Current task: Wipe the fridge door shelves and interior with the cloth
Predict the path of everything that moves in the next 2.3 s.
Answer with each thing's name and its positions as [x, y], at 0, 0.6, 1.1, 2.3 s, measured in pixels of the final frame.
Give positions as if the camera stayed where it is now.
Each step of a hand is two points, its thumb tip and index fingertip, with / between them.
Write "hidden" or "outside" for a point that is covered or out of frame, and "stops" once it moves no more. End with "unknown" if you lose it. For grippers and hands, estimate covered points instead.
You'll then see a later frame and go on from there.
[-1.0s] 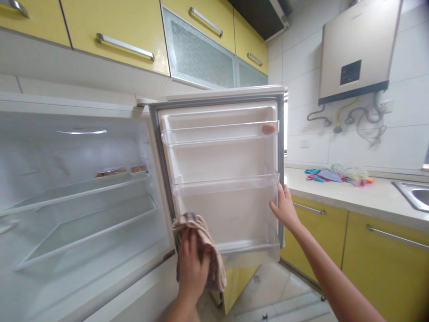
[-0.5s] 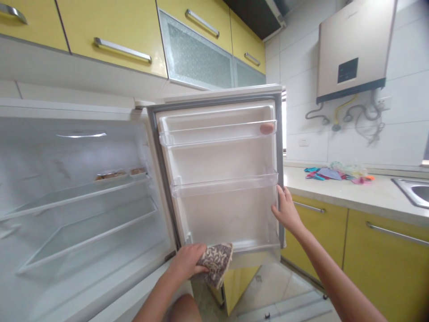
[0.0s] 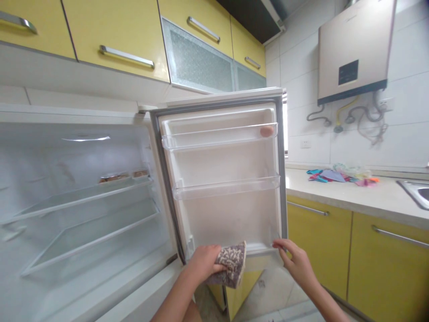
brown patterned cloth: [228, 265] [278, 258] [259, 258] [242, 248]
left hand: [225, 270]/[221, 258] [281, 267]/[271, 249] [257, 269]/[249, 250] [230, 258]/[231, 245]
right hand: [279, 247]/[274, 244] [295, 260]/[291, 244] [269, 261]/[265, 240] [268, 259]/[263, 246]

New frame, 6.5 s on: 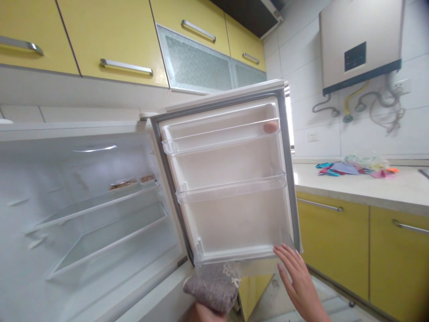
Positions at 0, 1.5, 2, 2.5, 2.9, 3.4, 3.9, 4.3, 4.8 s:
brown patterned cloth: [213, 288] [240, 274] [298, 244] [277, 238] [231, 255] [218, 260] [264, 240] [239, 249] [227, 261]
left hand: [200, 279]/[208, 271] [201, 252]/[198, 252] [199, 253]/[198, 253] [199, 251]/[200, 253] [199, 256]/[199, 253] [194, 267]/[192, 251] [199, 270]/[207, 260] [199, 276]/[207, 257] [196, 285]/[206, 256]
right hand: [279, 268]/[273, 250] [244, 276]/[243, 273] [289, 255]/[295, 251] [282, 249]/[278, 236] [229, 255]/[231, 251] [218, 266]/[221, 255] [265, 234]/[259, 229] [241, 255]/[231, 249] [217, 260]/[217, 256]

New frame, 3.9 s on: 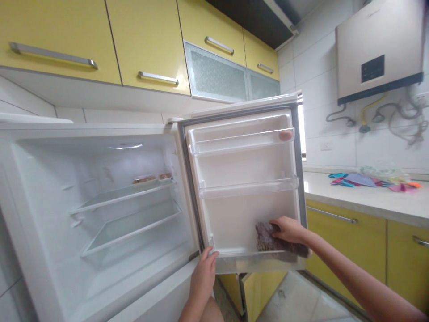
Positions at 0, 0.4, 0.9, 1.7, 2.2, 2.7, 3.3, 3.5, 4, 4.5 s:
brown patterned cloth: [275, 241] [249, 247] [237, 257] [261, 256] [233, 260] [279, 261] [223, 244] [224, 215] [224, 231] [223, 210]
left hand: [212, 261]/[219, 253] [212, 267]/[219, 251] [210, 274]/[218, 250] [210, 277]/[217, 251] [207, 278]/[216, 252] [206, 279]/[216, 252] [208, 283]/[216, 253] stops
right hand: [275, 235]/[270, 230] [251, 253]/[241, 247] [228, 255]/[228, 251] [260, 257]/[251, 255] [228, 259]/[225, 252] [282, 263]/[269, 254] [226, 245]/[218, 238] [229, 225]/[217, 218] [225, 247]/[219, 242] [226, 218]/[217, 210]

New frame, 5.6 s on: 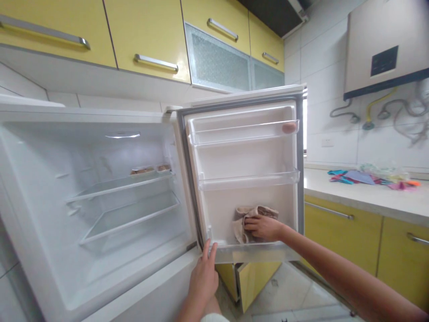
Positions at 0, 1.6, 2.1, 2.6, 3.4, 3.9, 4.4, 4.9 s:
brown patterned cloth: [253, 223] [227, 237] [216, 218] [227, 198] [271, 204] [261, 204] [263, 197] [288, 193]
left hand: [207, 274]/[215, 246] [207, 273]/[216, 246] [207, 274]/[216, 246] [206, 273]/[214, 246] [205, 274]/[214, 246] [206, 275]/[214, 245] [206, 275]/[214, 245] [202, 255]/[206, 234]
right hand: [255, 236]/[253, 236] [220, 229]/[222, 230] [214, 208]/[213, 210] [231, 187]/[230, 188] [279, 197]/[282, 199] [273, 203]/[267, 198] [273, 192]/[268, 189] [293, 185]/[305, 184]

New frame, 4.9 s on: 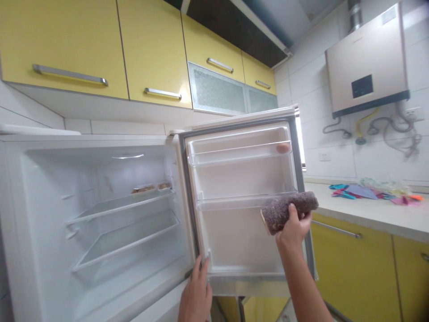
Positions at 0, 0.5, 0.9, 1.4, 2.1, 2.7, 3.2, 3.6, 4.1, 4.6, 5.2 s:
brown patterned cloth: [287, 211] [292, 212] [226, 214] [295, 198] [238, 206] [217, 211] [287, 202] [299, 196] [218, 210] [190, 223] [188, 207]
left hand: [201, 280]/[206, 256] [199, 214]/[204, 198] [197, 215]/[205, 198] [198, 214]/[206, 198] [200, 211]/[202, 195] [204, 203]/[204, 197] [205, 209]/[202, 197] [205, 209]/[202, 196] [206, 204]/[208, 198] [189, 234]/[200, 229] [187, 201]/[187, 201]
right hand: [290, 203]/[303, 201] [265, 208]/[291, 205] [212, 225]/[213, 217] [269, 202]/[282, 193] [244, 203]/[240, 198] [223, 199]/[222, 201] [291, 191]/[295, 194] [289, 191]/[299, 189] [229, 200]/[223, 201] [202, 207]/[199, 208] [270, 197]/[267, 189]

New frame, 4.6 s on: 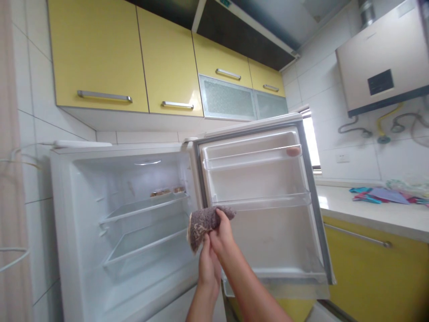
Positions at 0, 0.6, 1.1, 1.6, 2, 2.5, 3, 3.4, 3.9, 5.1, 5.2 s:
brown patterned cloth: [206, 224] [204, 209] [218, 192] [256, 200] [272, 199] [238, 197] [273, 203] [287, 201] [236, 197] [276, 183] [276, 183]
left hand: [206, 233]/[216, 230] [203, 203]/[203, 203] [225, 195]/[226, 193] [257, 203]/[257, 202] [281, 202]/[271, 200] [235, 207]/[233, 197] [271, 211]/[270, 205] [287, 211]/[285, 203] [233, 207]/[230, 200] [281, 191]/[287, 190] [280, 191]/[288, 191]
right hand: [217, 209]/[214, 210] [283, 199]/[279, 191] [302, 200]/[297, 197] [304, 214]/[299, 201] [303, 215]/[299, 201] [305, 215]/[300, 200] [311, 217]/[303, 201] [313, 220]/[310, 202] [312, 216]/[309, 200] stops

